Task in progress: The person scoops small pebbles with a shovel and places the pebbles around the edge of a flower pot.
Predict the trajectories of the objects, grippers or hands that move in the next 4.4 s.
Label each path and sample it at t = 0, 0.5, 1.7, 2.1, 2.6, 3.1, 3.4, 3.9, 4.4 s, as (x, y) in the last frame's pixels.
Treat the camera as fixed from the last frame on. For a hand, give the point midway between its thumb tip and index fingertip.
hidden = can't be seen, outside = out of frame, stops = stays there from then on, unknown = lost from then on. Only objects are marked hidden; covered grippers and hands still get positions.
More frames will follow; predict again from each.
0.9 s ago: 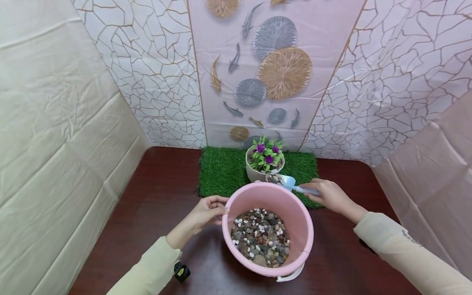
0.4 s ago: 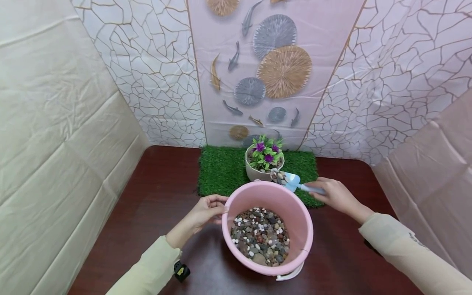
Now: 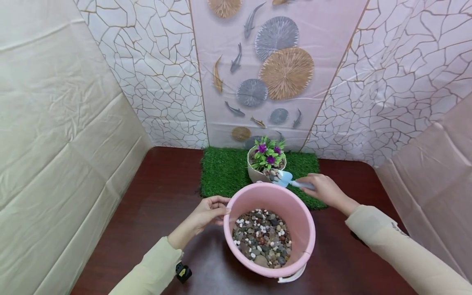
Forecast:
small light blue shovel: (289, 180) (279, 174) (271, 168) (271, 167) (272, 169) (276, 171) (280, 173) (289, 181) (297, 188)
right hand: (302, 184) (290, 177) (278, 168) (279, 168) (282, 168) (286, 171) (290, 173) (298, 183) (311, 193)

